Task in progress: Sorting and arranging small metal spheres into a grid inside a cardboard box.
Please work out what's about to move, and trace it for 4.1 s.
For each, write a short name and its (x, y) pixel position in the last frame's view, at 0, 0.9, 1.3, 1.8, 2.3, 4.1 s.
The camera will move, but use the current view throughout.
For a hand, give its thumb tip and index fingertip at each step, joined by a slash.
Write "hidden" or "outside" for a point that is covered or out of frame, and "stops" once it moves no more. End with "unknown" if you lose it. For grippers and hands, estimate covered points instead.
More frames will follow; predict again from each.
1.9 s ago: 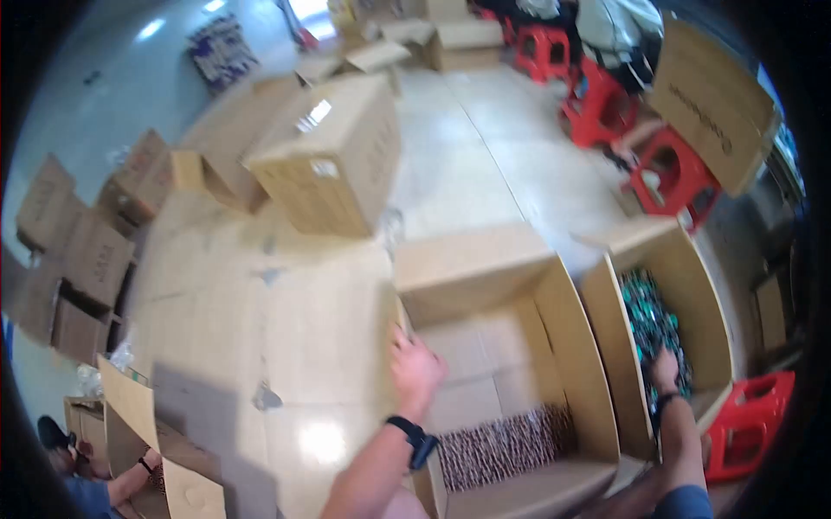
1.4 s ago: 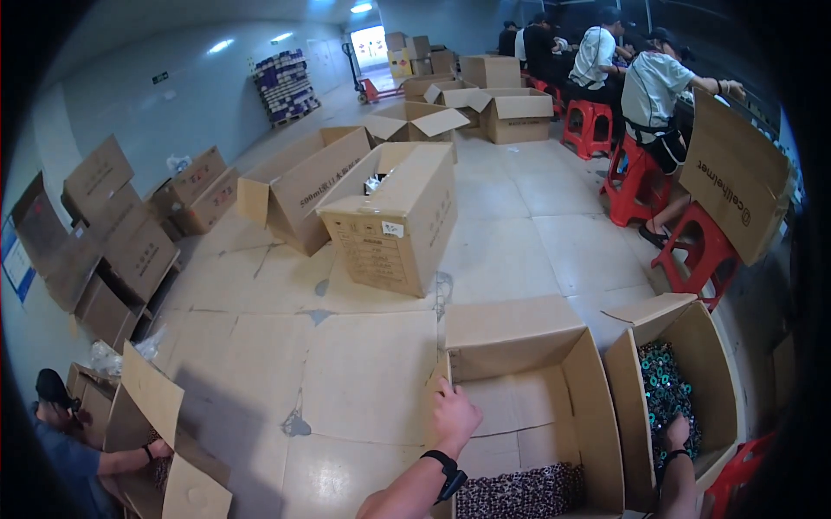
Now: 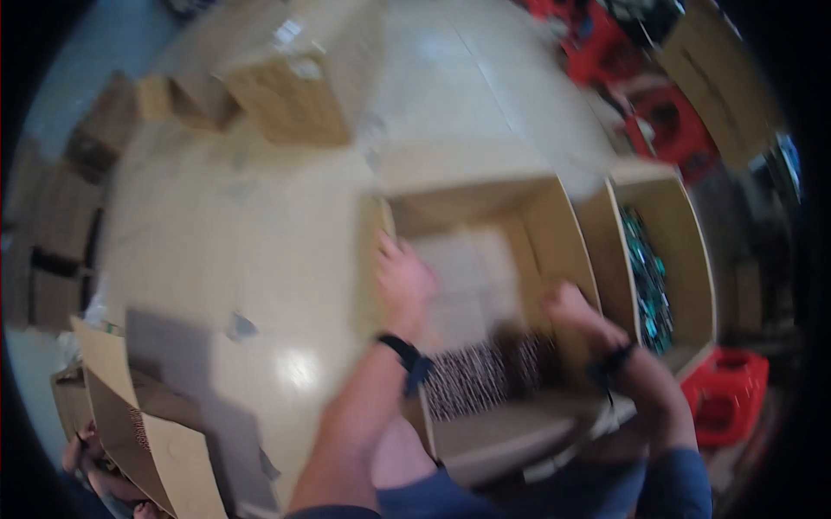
left hand: (418, 267)/(395, 246) (416, 266)/(398, 255) (420, 264)/(400, 253) (420, 264)/(399, 253) (422, 263)/(398, 251) (412, 270)/(407, 262)
right hand: (542, 306)/(544, 304) (549, 327)/(549, 325) (546, 330)/(543, 327) (543, 339)/(538, 332) (541, 337)/(531, 332) (519, 472)/(500, 473)

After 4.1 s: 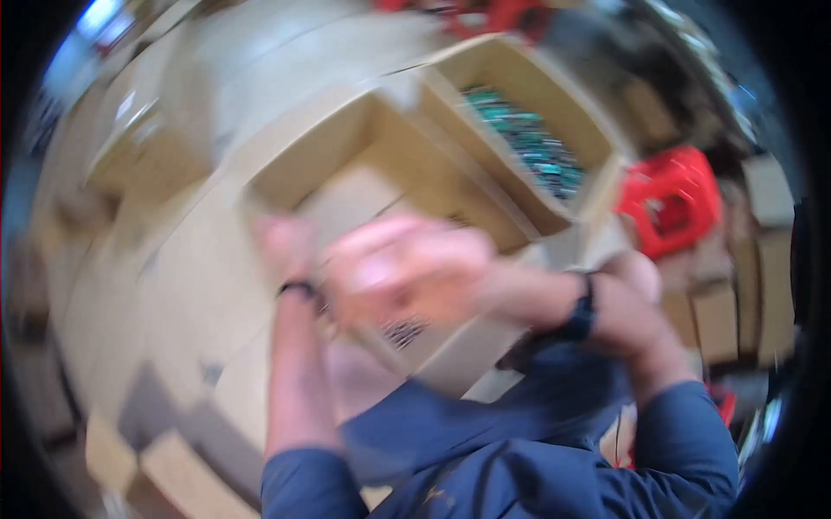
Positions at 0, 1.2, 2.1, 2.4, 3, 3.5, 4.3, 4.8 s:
small shiny metal sphere: hidden hidden hidden hidden hidden (478, 103) (356, 295) (352, 287)
left hand: (306, 231)/(300, 228) (344, 197)/(342, 186) (287, 238)/(274, 232) (282, 246)/(271, 239) (291, 239)/(275, 236) (299, 234)/(281, 235) stops
right hand: (375, 284)/(375, 302) (603, 171)/(542, 113) (543, 112)/(543, 123) (550, 197)/(555, 190) (553, 203)/(556, 206) (489, 110)/(489, 103) (353, 291)/(353, 288) (356, 284)/(352, 286)

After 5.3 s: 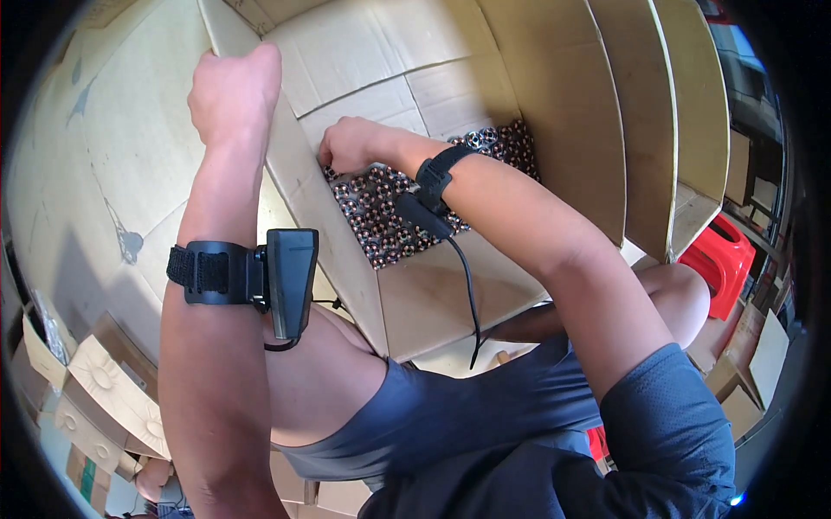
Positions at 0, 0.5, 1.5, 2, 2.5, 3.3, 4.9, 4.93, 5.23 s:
small shiny metal sphere: hidden hidden hidden (649, 12) (351, 152) (348, 162) stops
right hand: (340, 162)/(327, 163) outside (633, 104)/(636, 113) (662, 35)/(644, 15) (352, 148)/(354, 141) (350, 137)/(354, 135) (653, 107)/(657, 104) stops

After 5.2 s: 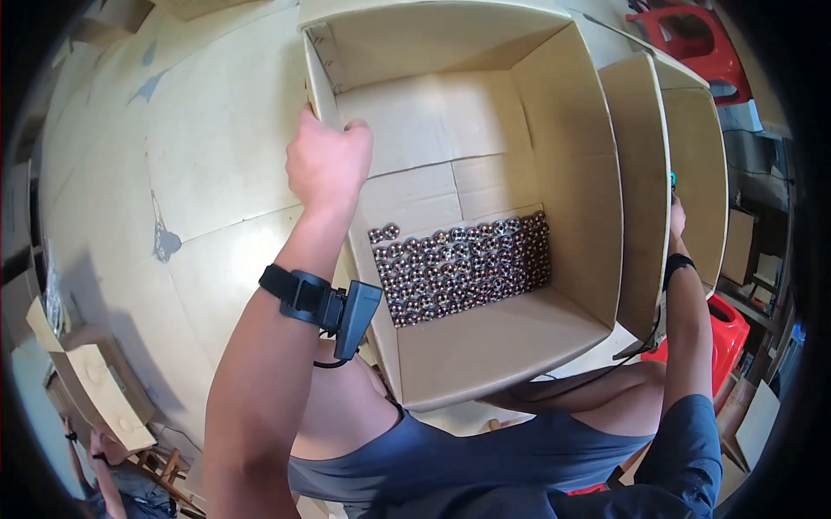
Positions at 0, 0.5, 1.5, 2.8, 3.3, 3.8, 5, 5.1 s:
small shiny metal sphere: hidden (682, 194) (408, 211) hidden hidden hidden hidden hidden
left hand: (349, 128)/(317, 118) (353, 126)/(319, 117) (353, 127)/(323, 124) (353, 121)/(319, 123) (352, 119)/(318, 122) (349, 122)/(319, 119) (358, 112)/(318, 117) (360, 112)/(320, 117)
right hand: (663, 200)/(666, 197) (679, 189)/(691, 194) (401, 203)/(414, 199) (380, 237)/(375, 227) (380, 234)/(378, 226) stops

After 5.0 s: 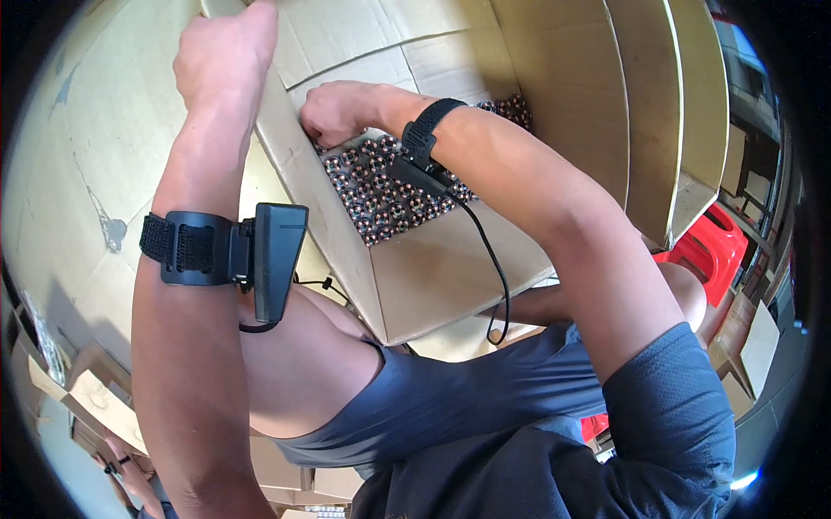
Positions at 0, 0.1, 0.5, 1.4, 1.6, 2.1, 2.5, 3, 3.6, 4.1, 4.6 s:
right hand: (327, 139)/(324, 134) (325, 140)/(322, 133) (325, 142)/(317, 137) (323, 127)/(317, 130) (324, 131)/(318, 132) (349, 136)/(339, 129) (345, 130)/(338, 128) (345, 133)/(341, 125) (362, 124)/(352, 123) (368, 131)/(363, 122) (363, 122)/(355, 117)

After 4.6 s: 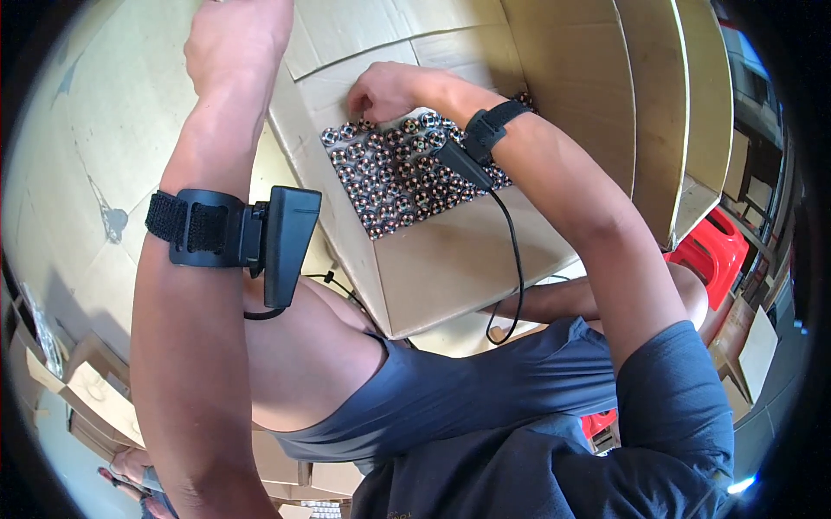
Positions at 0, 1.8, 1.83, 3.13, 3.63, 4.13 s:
left hand: outside/(232, 18) outside/(229, 20) outside/(229, 20) outside/(232, 14) (273, 9)/(238, 11) (243, 25)/(213, 23)
right hand: (366, 115)/(358, 110) (350, 132)/(347, 120) (349, 135)/(347, 123) (329, 133)/(321, 126) (445, 82)/(435, 68) (659, 74)/(656, 74)

